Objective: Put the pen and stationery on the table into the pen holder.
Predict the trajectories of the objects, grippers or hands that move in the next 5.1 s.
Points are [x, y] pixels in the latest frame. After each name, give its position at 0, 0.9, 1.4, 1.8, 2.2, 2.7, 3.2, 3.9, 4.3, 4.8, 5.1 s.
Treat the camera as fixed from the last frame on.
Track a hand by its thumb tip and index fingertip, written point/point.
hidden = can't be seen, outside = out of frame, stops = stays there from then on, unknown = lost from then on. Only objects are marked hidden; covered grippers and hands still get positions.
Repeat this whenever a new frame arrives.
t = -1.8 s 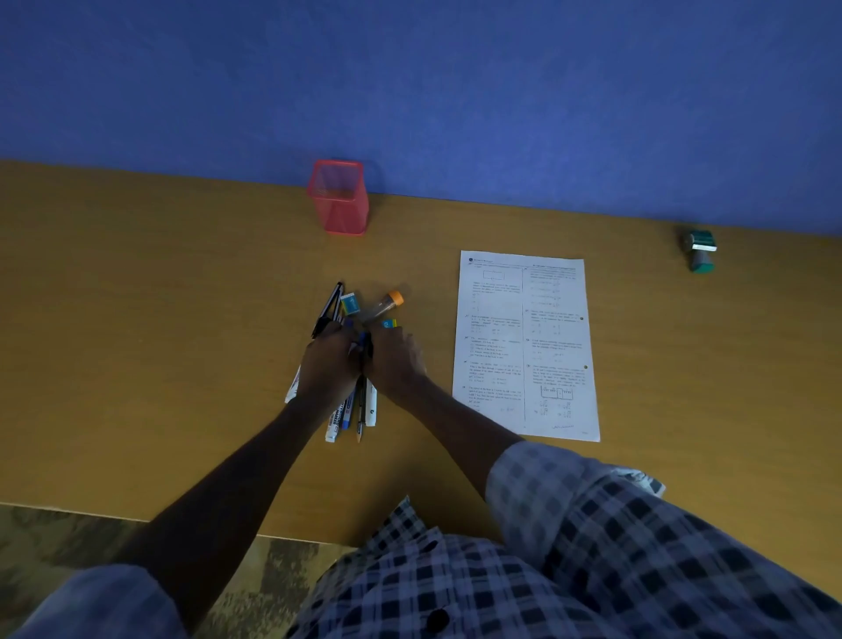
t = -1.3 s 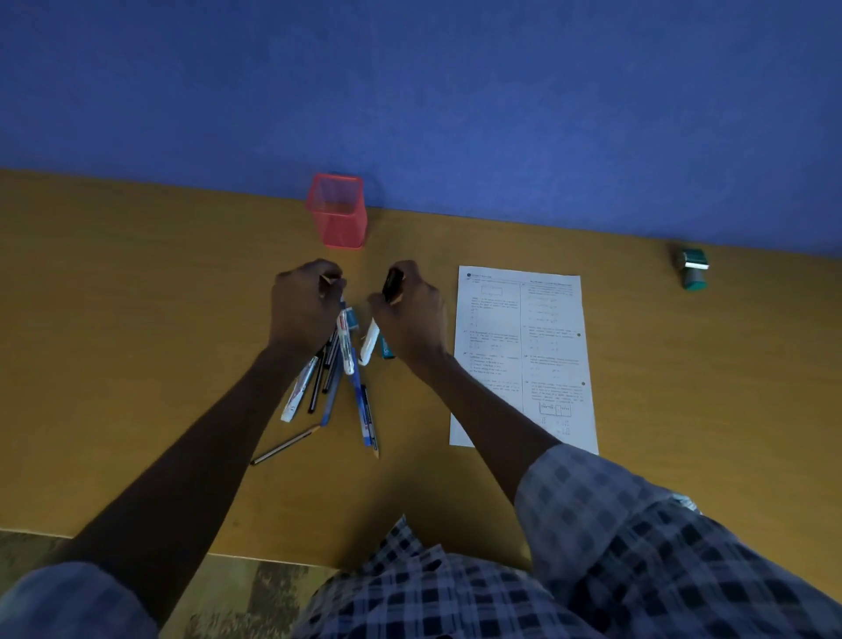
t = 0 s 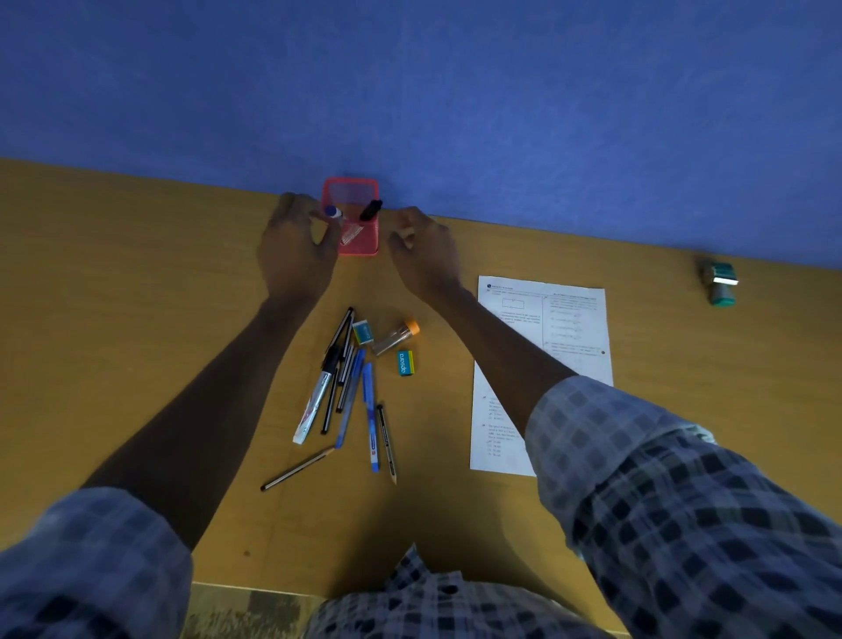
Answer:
blue and yellow eraser: [363, 332] [364, 335] [363, 304] [329, 185] [345, 192] hidden hidden hidden hidden hidden hidden
clear tube with orange cap: [396, 337] [402, 337] [406, 285] [398, 180] [373, 187] [355, 209] stops
long black striped pencil: [339, 335] [339, 335] [339, 335] [339, 335] [339, 335] [339, 335] [339, 335] [339, 298] [316, 211] [338, 192] [338, 201]
black striped pencil: [346, 353] [346, 353] [346, 353] [346, 353] [346, 353] [346, 353] [346, 353] [355, 317] [362, 212] [375, 197] [369, 204]
left hand: [333, 218]/[321, 217] [370, 345]/[371, 314] [366, 316]/[365, 290] [331, 197]/[331, 171] [362, 190]/[356, 187] [339, 208]/[331, 207] [338, 317]/[335, 324] [331, 306]/[337, 282] [321, 205]/[316, 186] [331, 179]/[326, 156] [334, 180]/[310, 157]
right hand: [394, 231]/[396, 225] [413, 346]/[408, 327] [413, 298]/[419, 274] [403, 193]/[409, 175] [379, 190]/[379, 168] [388, 246]/[387, 231] [352, 319]/[362, 322] [341, 295]/[357, 307] [359, 202]/[374, 194] [374, 193]/[381, 190] [377, 195]/[390, 194]

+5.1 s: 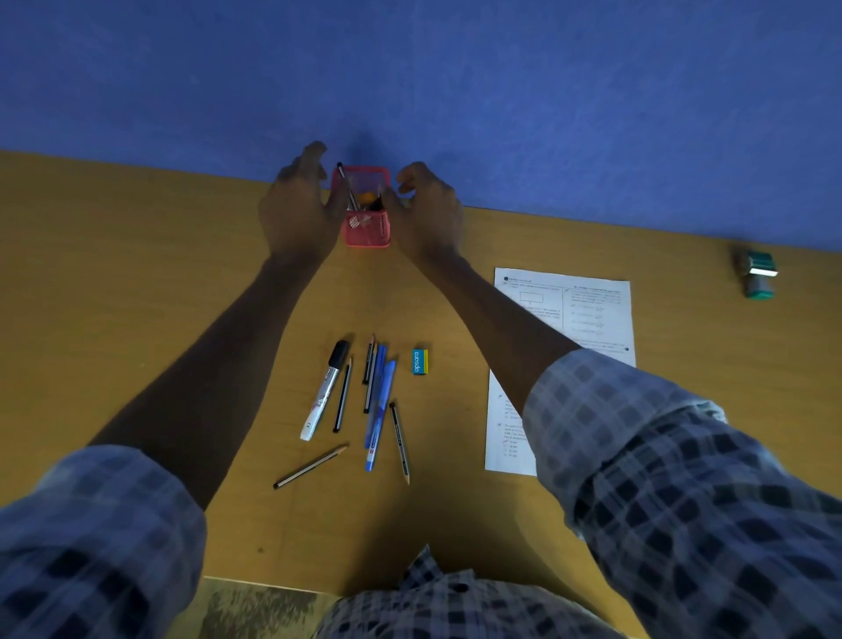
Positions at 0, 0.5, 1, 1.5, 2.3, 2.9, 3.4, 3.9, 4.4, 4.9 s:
white marker with black cap: [324, 390] [324, 390] [323, 395] [313, 322] [338, 127] [380, 178] stops
short black striped pencil: [368, 362] [368, 362] [368, 362] [370, 366] [381, 164] hidden hidden hidden hidden hidden
black striped pencil: [343, 395] [343, 395] [343, 395] [343, 395] [343, 395] [343, 395] [343, 395] [342, 401] [345, 378] [346, 367]
black striped pencil: [370, 383] [370, 383] [370, 383] [370, 383] [370, 383] [370, 383] [370, 383] [370, 383] [379, 408] [383, 334]
translucent blue pen: [375, 395] [375, 395] [375, 395] [375, 395] [375, 395] [375, 395] [375, 395] [375, 395] [388, 428] [382, 415]
left hand: [343, 170]/[319, 145] [353, 314]/[343, 308] [349, 342]/[344, 341] [330, 277]/[329, 271] [326, 96]/[313, 85] [351, 157]/[327, 125] [353, 288]/[344, 287] [352, 375]/[346, 369] [354, 364]/[346, 374] [351, 362]/[355, 354]
right hand: [389, 185]/[402, 183] [368, 321]/[376, 312] [364, 342]/[376, 327] [358, 341]/[374, 333] [399, 150]/[394, 153] [403, 186]/[406, 175] [390, 307]/[392, 298] [362, 357]/[381, 343] [372, 355]/[375, 351] [374, 344]/[376, 341]

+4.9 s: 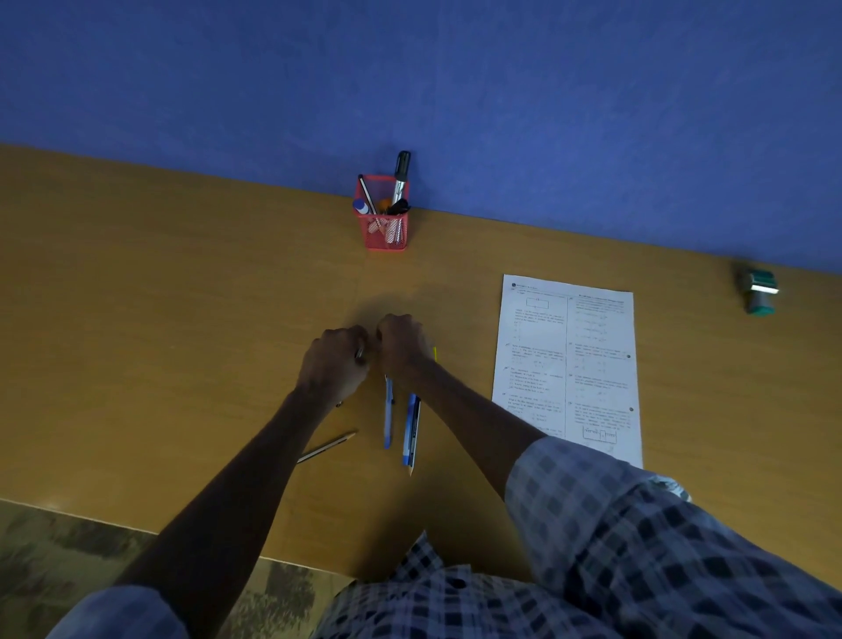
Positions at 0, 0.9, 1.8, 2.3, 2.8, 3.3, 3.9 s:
black striped pencil: [358, 358] [337, 145] [369, 197] [372, 209] [372, 209] hidden hidden
black striped pencil: [395, 320] [411, 153] [384, 201] hidden hidden hidden hidden
translucent blue pen: [389, 399] [400, 183] [391, 200] stops
black striped pencil: [325, 447] [325, 447] [325, 447] [325, 447] [325, 447] [347, 438] [341, 419]
blue ballpoint pen: [410, 422] [410, 422] [410, 422] [410, 422] [410, 422] [410, 422] [434, 416]
blue and yellow eraser: [433, 354] [433, 354] [433, 354] [433, 354] [433, 354] [421, 359] [411, 350]
left hand: [363, 354]/[366, 348] [340, 154]/[330, 132] [366, 191]/[369, 189] [370, 205]/[352, 180] [360, 330]/[353, 320] [353, 442]/[342, 421] [341, 423]/[339, 418]
right hand: [385, 338]/[387, 337] [437, 134]/[442, 125] [398, 187]/[398, 181] [399, 186]/[403, 183] [407, 316]/[423, 306] [409, 364]/[429, 349] [394, 369]/[416, 341]

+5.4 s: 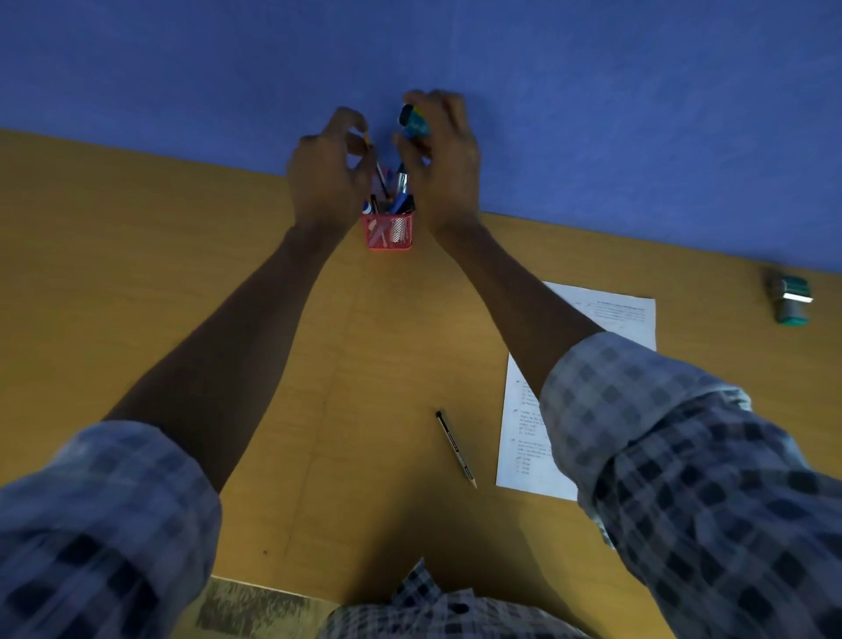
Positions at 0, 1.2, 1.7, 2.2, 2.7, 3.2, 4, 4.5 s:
blue and yellow eraser: [413, 120] [379, 198] stops
black striped pencil: [457, 449] [457, 449] [457, 449] [466, 473] [442, 348] [436, 231] [394, 182] [394, 180]
left hand: [369, 144]/[361, 130] [348, 194]/[341, 170] [356, 261]/[353, 246] [366, 341]/[357, 314] [362, 351]/[348, 318] [367, 343]/[341, 303] [367, 346]/[342, 309] [367, 342]/[347, 309]
right hand: [409, 139]/[415, 106] [430, 220]/[421, 216] [436, 372]/[435, 370] [438, 421]/[437, 416] [435, 328]/[426, 324] [434, 237]/[428, 217] [415, 162]/[401, 160] [403, 160]/[404, 154]

